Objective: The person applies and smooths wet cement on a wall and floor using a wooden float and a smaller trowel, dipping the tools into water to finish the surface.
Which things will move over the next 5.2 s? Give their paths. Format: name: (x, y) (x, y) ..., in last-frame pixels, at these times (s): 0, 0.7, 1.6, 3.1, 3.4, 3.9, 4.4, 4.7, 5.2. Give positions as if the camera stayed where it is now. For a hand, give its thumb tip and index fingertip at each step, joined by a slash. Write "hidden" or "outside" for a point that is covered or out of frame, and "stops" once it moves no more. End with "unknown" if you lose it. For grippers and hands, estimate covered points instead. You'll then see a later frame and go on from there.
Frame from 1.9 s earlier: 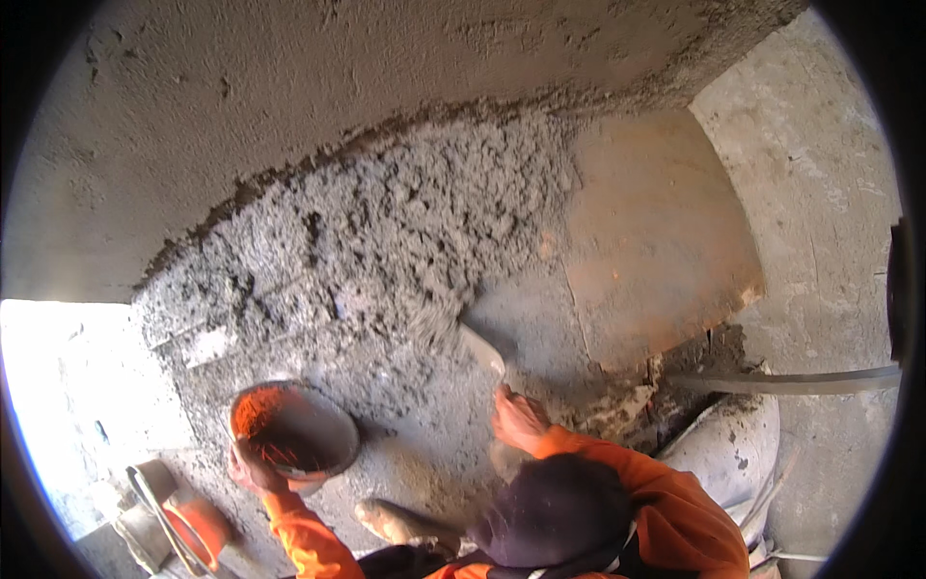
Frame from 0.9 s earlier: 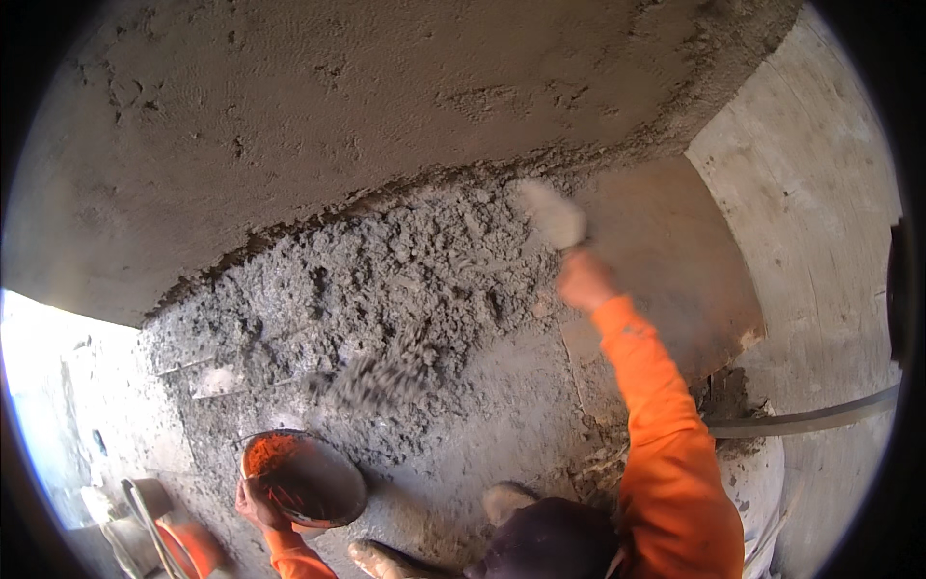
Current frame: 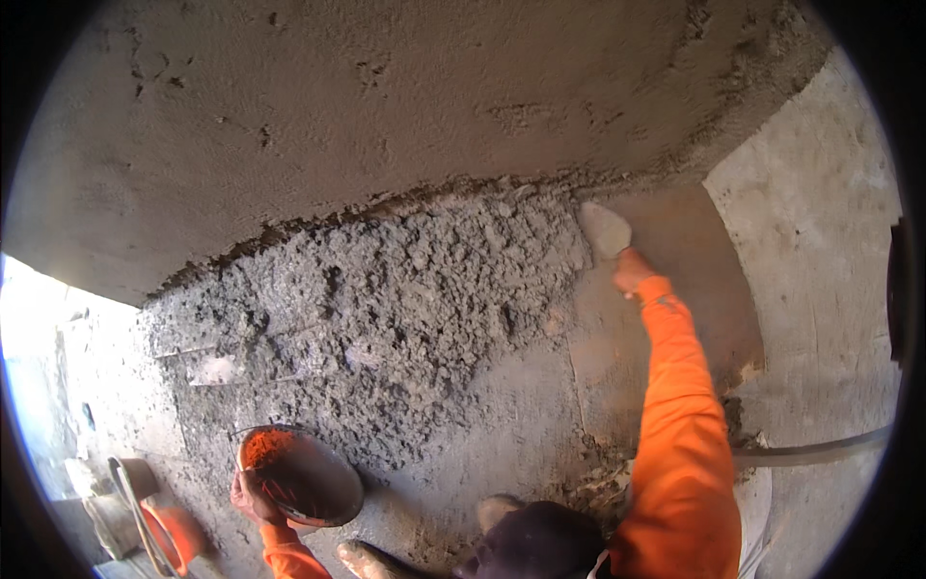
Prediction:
cement-stained orange bucket: (299, 478) (310, 472) (322, 484) (321, 474) (321, 488) (316, 482) (316, 489) (319, 482) (336, 514)
small wooden-handled trowel: (613, 246) (515, 262) (502, 331) (420, 298) (433, 300) (409, 313) (409, 413) (442, 415) (393, 476)
left hand: (248, 470)/(252, 462) (258, 465)/(259, 454) (276, 461)/(273, 449) (259, 434)/(269, 430) (270, 446)/(268, 436) (279, 439)/(273, 429) (283, 450)/(280, 439) (292, 449)/(295, 444) (307, 553)/(317, 554)
right hand: (614, 273)/(615, 270) (509, 305)/(514, 289) (505, 399)/(508, 391) (418, 331)/(425, 320) (442, 352)/(446, 341) (410, 378)/(412, 366) (417, 452)/(414, 440) (436, 451)/(439, 443) (386, 526)/(381, 512)

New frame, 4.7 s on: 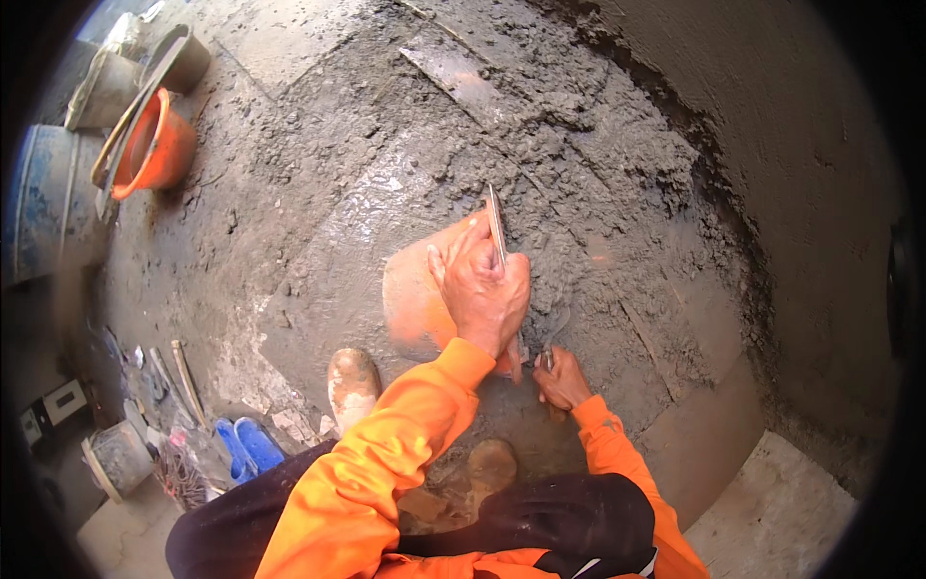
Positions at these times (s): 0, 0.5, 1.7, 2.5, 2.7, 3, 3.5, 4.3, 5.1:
cement-stained orange bucket: (441, 292) (399, 326) (188, 202) (222, 128) (228, 118) (228, 118) (228, 118) (247, 128) (247, 109)
small wooden-handled trowel: (547, 342) (495, 355) (366, 280) (289, 130) (278, 103) (278, 103) (278, 103) (274, 112) (277, 155)
left hand: (509, 258)/(506, 252) (320, 335)/(328, 344) (160, 150)/(156, 190) (174, 136)/(179, 145) (169, 189)/(175, 197) (149, 165)/(156, 165) (162, 165)/(174, 158) (218, 127)/(226, 134) (224, 127)/(237, 133)
right hand: (543, 373)/(548, 368) (485, 411)/(497, 395) (288, 298)/(344, 243) (145, 100)/(156, 92) (188, 106)/(198, 107) (151, 153)/(153, 155) (174, 146)/(168, 147) (281, 107)/(292, 100) (257, 175)/(280, 162)

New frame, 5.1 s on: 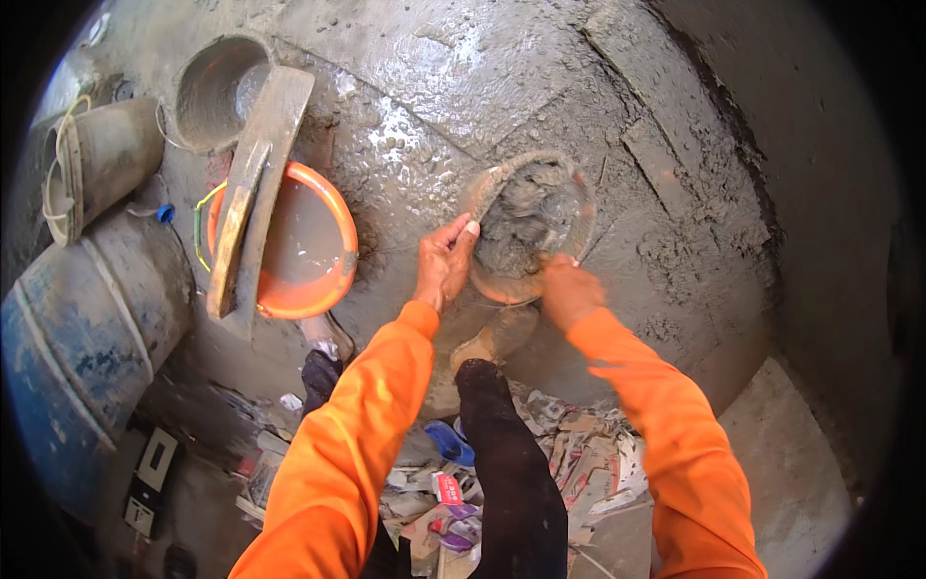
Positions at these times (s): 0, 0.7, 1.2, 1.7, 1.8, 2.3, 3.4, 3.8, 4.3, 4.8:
cement-stained orange bucket: (525, 227) (505, 229) (491, 229) (500, 225) stops
small wooden-handled trowel: (541, 255) (528, 271) (500, 285) (508, 297) stops
left hand: (473, 229)/(466, 219) (466, 224)/(460, 218) (446, 231)/(441, 225) (303, 227)/(308, 232) (322, 222)/(332, 225) (427, 272)/(419, 233) (352, 231)/(365, 233) (484, 353)/(494, 330) (351, 263)/(365, 268) (431, 322)/(448, 317)
right hand: (553, 292)/(563, 274) (528, 301)/(532, 296) (500, 337)/(508, 334) (481, 245)/(477, 250) (485, 237)/(476, 243) (538, 249)/(551, 226) (410, 221)/(415, 208) (456, 214)/(458, 205) (432, 197)/(438, 186) (410, 220)/(417, 211)

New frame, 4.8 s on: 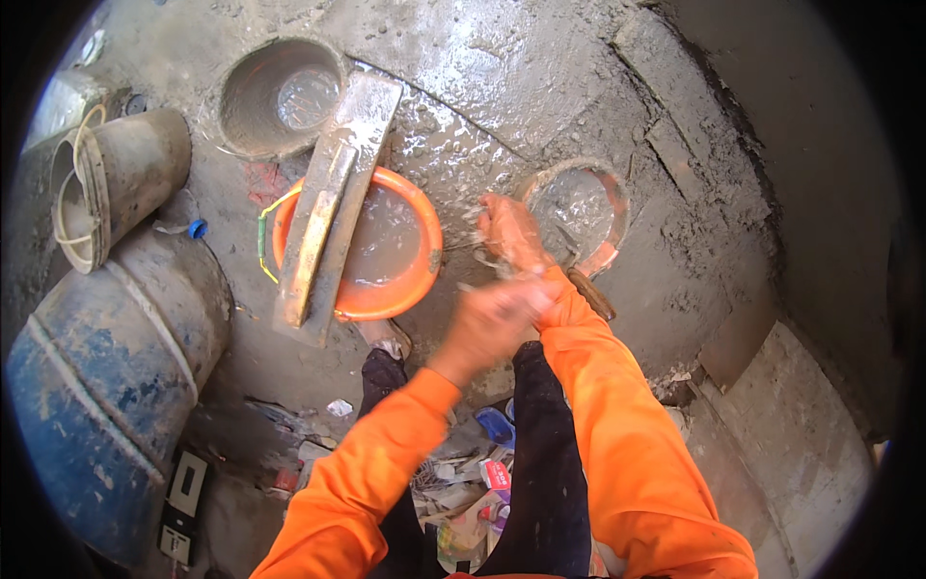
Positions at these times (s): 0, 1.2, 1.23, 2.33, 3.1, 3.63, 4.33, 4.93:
cement-stained orange bucket: (574, 219) (569, 223) (569, 222) (563, 217) (552, 219) (570, 217) (571, 208) (559, 217)
small wooden-handled trowel: (577, 275) (574, 272) (572, 271) (586, 257) (591, 188) (613, 210) (578, 240) (600, 176)
left hand: (544, 301)/(552, 296) (529, 236)/(521, 234) (529, 238)/(521, 236) (519, 215)/(512, 216) (508, 222)/(505, 223) (517, 218)/(514, 216) (525, 218)/(523, 218) (520, 222)/(516, 223)
right hand: (484, 215)/(487, 206) (557, 297)/(554, 290) (558, 290)/(553, 285) (585, 278)/(586, 271) (638, 235)/(631, 226) (619, 245)/(615, 236) (583, 281)/(582, 268) (621, 248)/(626, 233)

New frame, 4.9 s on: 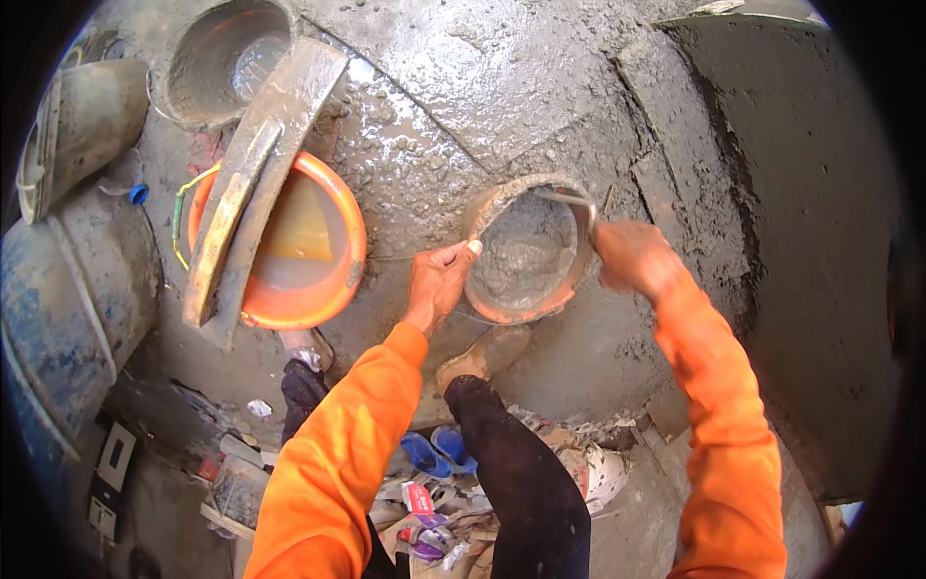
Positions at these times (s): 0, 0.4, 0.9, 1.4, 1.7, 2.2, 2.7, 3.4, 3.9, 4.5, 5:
small wooden-handled trowel: (584, 208) (606, 250) (525, 301) (572, 240) (541, 299) (532, 305) (543, 280) (542, 280) (600, 299) stops
long wooden float: (259, 193) (259, 193) (259, 193) (259, 193) (259, 193) (259, 193) (259, 193) (259, 193) (267, 164) hidden hidden
left hand: (480, 246)/(476, 245) (481, 251)/(476, 250) (472, 248)/(472, 249) (489, 230)/(485, 234) (498, 227)/(492, 229) (494, 233)/(490, 232) (486, 232)/(468, 220) (480, 282)/(455, 245) (231, 264)/(211, 244) unknown
right hand: (593, 296)/(602, 280) (599, 295)/(597, 296) (535, 308)/(522, 305) (592, 307)/(591, 293) (557, 327)/(542, 313) (533, 314)/(532, 316) (555, 317)/(550, 319) (542, 317)/(542, 322) (561, 393)/(570, 374) unknown

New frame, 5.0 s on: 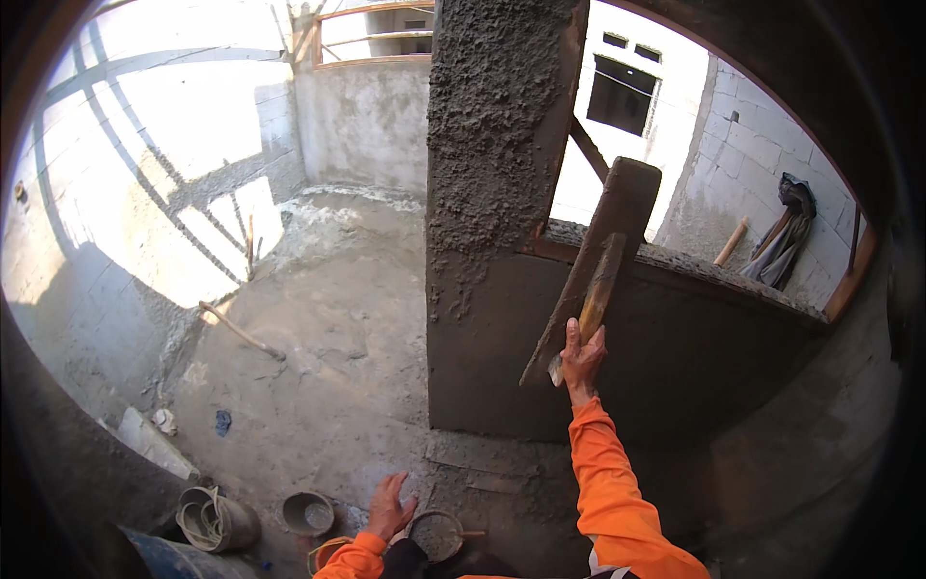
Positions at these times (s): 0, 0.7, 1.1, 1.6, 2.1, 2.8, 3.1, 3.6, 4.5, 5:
long wooden float: (595, 272) (613, 76) (598, 85) (590, 120) (586, 74) (592, 363) (488, 366) (452, 328) outside (495, 198)
left hand: (418, 500)/(406, 474) (297, 464)/(292, 462) (333, 398)/(330, 395) (304, 456)/(300, 458) (319, 339)/(319, 336) (260, 570)/(257, 570) (262, 557)/(259, 556) (214, 534)/(213, 535) (261, 403)/(262, 403) (262, 417)/(261, 417)
right hand: (568, 324)/(580, 330) (589, 73)/(617, 99) (580, 98)/(609, 115) (564, 148)/(588, 160) (566, 97)/(589, 95) (602, 394)/(608, 389) (523, 389)/(519, 383) (473, 365)/(483, 355) outside (472, 223)/(489, 235)

